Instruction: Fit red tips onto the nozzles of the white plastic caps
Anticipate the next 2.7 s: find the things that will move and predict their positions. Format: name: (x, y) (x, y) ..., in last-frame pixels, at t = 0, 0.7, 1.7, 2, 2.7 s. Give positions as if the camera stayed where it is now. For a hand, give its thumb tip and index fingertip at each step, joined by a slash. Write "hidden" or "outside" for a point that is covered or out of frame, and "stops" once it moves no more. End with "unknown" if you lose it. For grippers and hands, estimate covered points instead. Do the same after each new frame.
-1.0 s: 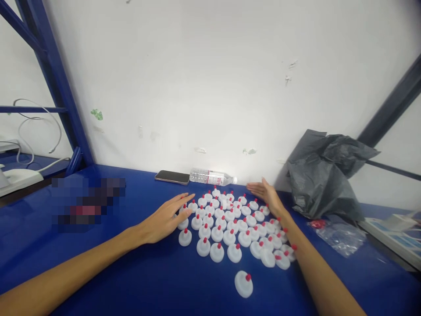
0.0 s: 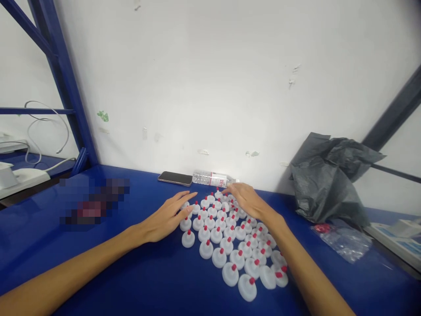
left hand: (191, 208)/(197, 194) (190, 207)/(197, 194) (187, 201)/(195, 192) stops
right hand: (230, 187)/(223, 194) (252, 179)/(241, 190) (239, 190)/(242, 198) (238, 191)/(241, 198) (241, 190)/(245, 201)

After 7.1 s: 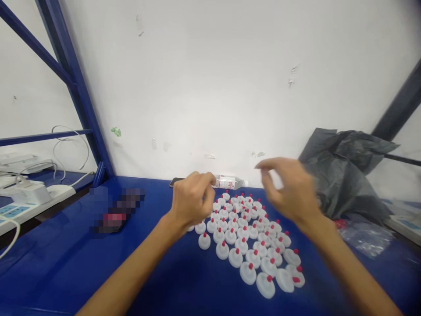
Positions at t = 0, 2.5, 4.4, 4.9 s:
white plastic cap: hidden (187, 226) (186, 216) (198, 228)

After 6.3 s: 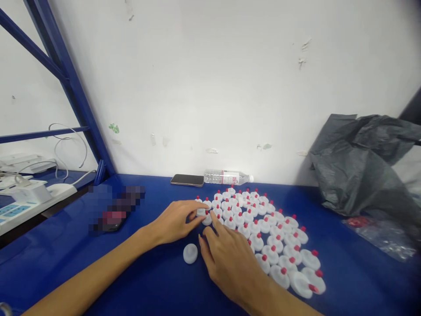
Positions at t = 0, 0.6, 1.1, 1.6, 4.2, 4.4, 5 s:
white plastic cap: (207, 219) (207, 219) (205, 225) (199, 239) (201, 235) stops
small red tip: hidden (202, 208) (192, 209) (184, 209) stops
left hand: (203, 216)/(207, 209) (206, 209)/(203, 209) (198, 200)/(188, 215) (184, 205)/(181, 207) unknown
right hand: (204, 239)/(202, 235) (207, 225)/(206, 210) (205, 229)/(205, 219) (196, 244)/(194, 235) (215, 221)/(207, 216) (212, 227)/(204, 220) (216, 230)/(210, 235)

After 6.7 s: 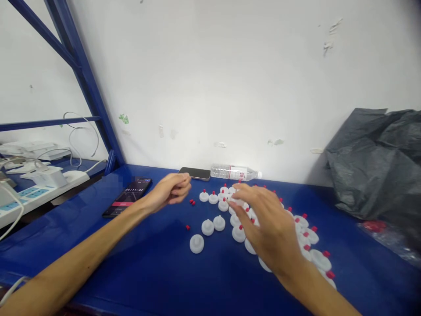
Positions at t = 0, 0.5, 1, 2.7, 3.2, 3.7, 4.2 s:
white plastic cap: (219, 223) (220, 226) (210, 243) stops
white plastic cap: hidden hidden hidden (227, 205) (229, 227) (231, 253) (231, 253)
small red tip: (187, 227) (189, 226) hidden (187, 218) stops
left hand: (191, 175)/(179, 190) (194, 227)/(193, 221) (193, 207)/(193, 209) unknown
right hand: (234, 203)/(226, 199) (213, 225)/(215, 225) (217, 217)/(215, 216) (227, 210)/(219, 195) (220, 230)/(205, 227) (223, 223)/(213, 226) (223, 218)/(213, 218)

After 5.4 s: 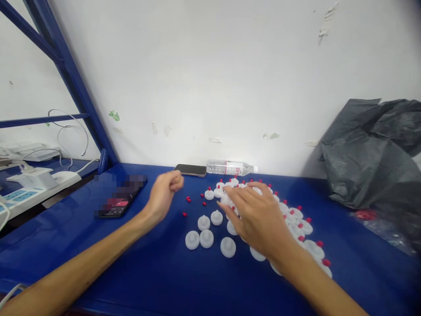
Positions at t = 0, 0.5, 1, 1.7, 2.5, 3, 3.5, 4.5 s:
white plastic cap: (227, 199) (226, 200) (226, 202) (222, 214) hidden hidden hidden hidden
white plastic cap: (209, 195) (209, 195) (209, 195) (209, 195) (215, 202) (219, 203) (214, 205) (223, 229)
left hand: (179, 173)/(172, 187) (197, 201)/(199, 203) (202, 206)/(210, 203) (199, 204)/(214, 192) (208, 200)/(211, 198) (209, 201)/(212, 199) (201, 191)/(192, 206) (185, 193)/(190, 191)
right hand: (223, 201)/(219, 189) (226, 203)/(221, 196) (229, 206)/(218, 200) (222, 211)/(219, 211) (216, 209)/(215, 190) (216, 210)/(213, 196) (218, 207)/(211, 197) (219, 225)/(221, 226)

